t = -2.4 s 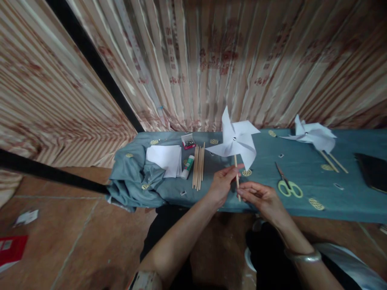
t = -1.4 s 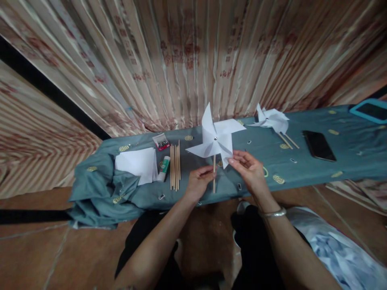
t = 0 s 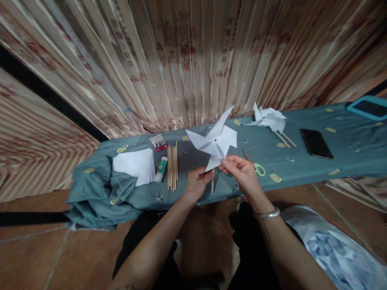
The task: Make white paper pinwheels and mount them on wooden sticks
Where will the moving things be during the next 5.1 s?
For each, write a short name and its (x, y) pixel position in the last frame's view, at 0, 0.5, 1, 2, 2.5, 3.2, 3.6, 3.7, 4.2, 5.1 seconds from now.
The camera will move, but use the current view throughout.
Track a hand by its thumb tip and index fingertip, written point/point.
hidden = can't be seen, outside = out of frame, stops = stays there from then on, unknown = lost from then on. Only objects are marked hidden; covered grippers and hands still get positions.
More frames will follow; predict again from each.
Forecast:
right hand: (220, 161)/(221, 163) (243, 150)/(243, 150) (236, 155)/(239, 150) (225, 162)/(227, 157) (220, 165)/(222, 161) (219, 164)/(221, 164) (245, 153)/(248, 150) (242, 154)/(245, 150) (233, 159)/(236, 155) (223, 165)/(226, 163)

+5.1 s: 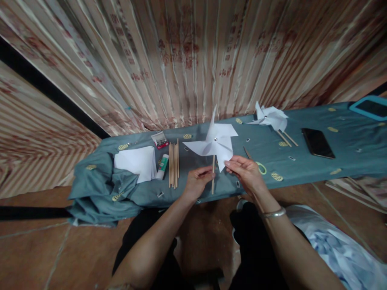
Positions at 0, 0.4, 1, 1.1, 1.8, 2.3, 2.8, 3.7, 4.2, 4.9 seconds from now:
white paper pinwheel on a wooden stick: (215, 141) (217, 142) (219, 143) (218, 143) (224, 148) (229, 146) (228, 144) (223, 141) stops
left hand: (218, 174)/(215, 168) (218, 175)/(215, 169) (220, 177)/(219, 171) (219, 177)/(218, 171) (221, 182)/(219, 175) (226, 180)/(223, 173) (226, 178)/(223, 171) stops
right hand: (224, 163)/(227, 161) (220, 167)/(223, 165) (215, 169)/(218, 167) (215, 169)/(218, 167) (249, 151)/(250, 146) (251, 151)/(251, 148) (246, 156)/(248, 151) (235, 161)/(237, 158) (232, 163)/(233, 163) (222, 166)/(225, 165)

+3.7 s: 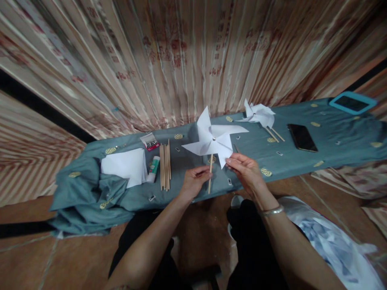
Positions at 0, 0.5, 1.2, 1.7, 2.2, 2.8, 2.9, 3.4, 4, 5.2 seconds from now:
white paper pinwheel on a wooden stick: (213, 141) (213, 141) (214, 141) (211, 140) (217, 144) (213, 142) (212, 141) (210, 140) (212, 140) (220, 113)
left hand: (215, 174)/(212, 168) (214, 175)/(212, 168) (215, 176)/(214, 169) (214, 174)/(212, 167) (216, 178)/(214, 171) (215, 176)/(212, 169) (215, 175)/(211, 168) (213, 174)/(211, 167) (214, 174)/(212, 168) (210, 166)/(206, 158)
right hand: (225, 160)/(227, 157) (221, 163)/(224, 162) (213, 166)/(216, 164) (222, 159)/(221, 162) (246, 148)/(248, 147) (234, 156)/(237, 151) (232, 157)/(235, 152) (224, 162)/(227, 157) (213, 165)/(214, 159) (220, 156)/(220, 157)

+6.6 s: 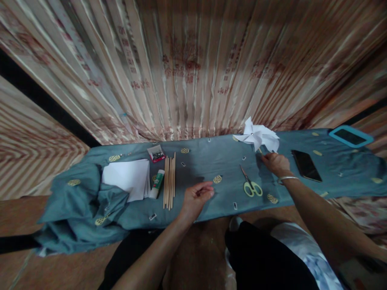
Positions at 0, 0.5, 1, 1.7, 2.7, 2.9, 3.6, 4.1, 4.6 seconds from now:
square white paper sheet: (128, 177) (128, 177) (128, 177) (128, 177) (129, 180) (129, 180) (127, 181) (127, 172) (208, 190)
left hand: (216, 192)/(213, 184) (217, 195)/(213, 187) (189, 197)/(190, 199) (143, 200)/(145, 190) (136, 196)/(138, 195) (135, 195)/(137, 194) (129, 193)/(131, 198) (129, 182)/(133, 178) (213, 212)/(216, 211)
right hand: (262, 158)/(265, 160) (263, 158)/(267, 160) (205, 196)/(201, 194) (204, 201)/(201, 198) (202, 201)/(199, 197) (202, 201)/(199, 198) (200, 202)/(197, 199) (203, 199)/(200, 198) (226, 206)/(217, 189)

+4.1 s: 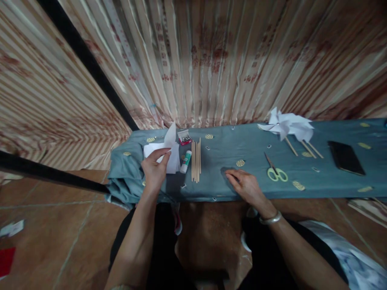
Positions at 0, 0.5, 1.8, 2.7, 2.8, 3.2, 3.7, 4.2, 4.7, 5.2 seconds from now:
square white paper sheet: (166, 146) (233, 167) (236, 172) (235, 168) (234, 167) (236, 164) (231, 165) (232, 169) stops
left hand: (169, 152)/(170, 151) (236, 186)/(239, 186) (233, 191)/(236, 187) (225, 178)/(228, 175) (224, 176)/(226, 173) (232, 181)/(238, 169) (223, 176)/(224, 163) (223, 177)/(225, 168) (221, 175)/(221, 162) (219, 173)/(217, 160)
right hand: (227, 175)/(223, 175) (250, 182)/(241, 166) (251, 188)/(244, 176) (251, 178)/(248, 173) (251, 175)/(249, 169) (247, 170)/(246, 165) (245, 173)/(242, 168) (250, 176)/(248, 177) (248, 174)/(245, 173) (247, 170)/(245, 170)

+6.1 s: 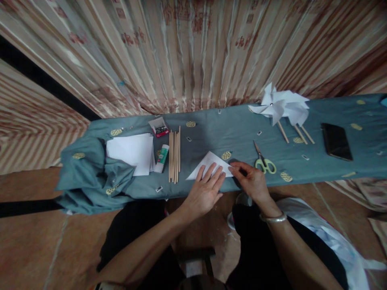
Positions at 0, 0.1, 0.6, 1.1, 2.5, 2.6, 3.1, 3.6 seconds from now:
left hand: (221, 194)/(224, 176) (222, 194)/(224, 176) (222, 195)/(224, 175) (222, 194)/(223, 175) (222, 195)/(223, 175) (221, 195)/(223, 175) (219, 194)/(223, 174) (210, 192)/(215, 174)

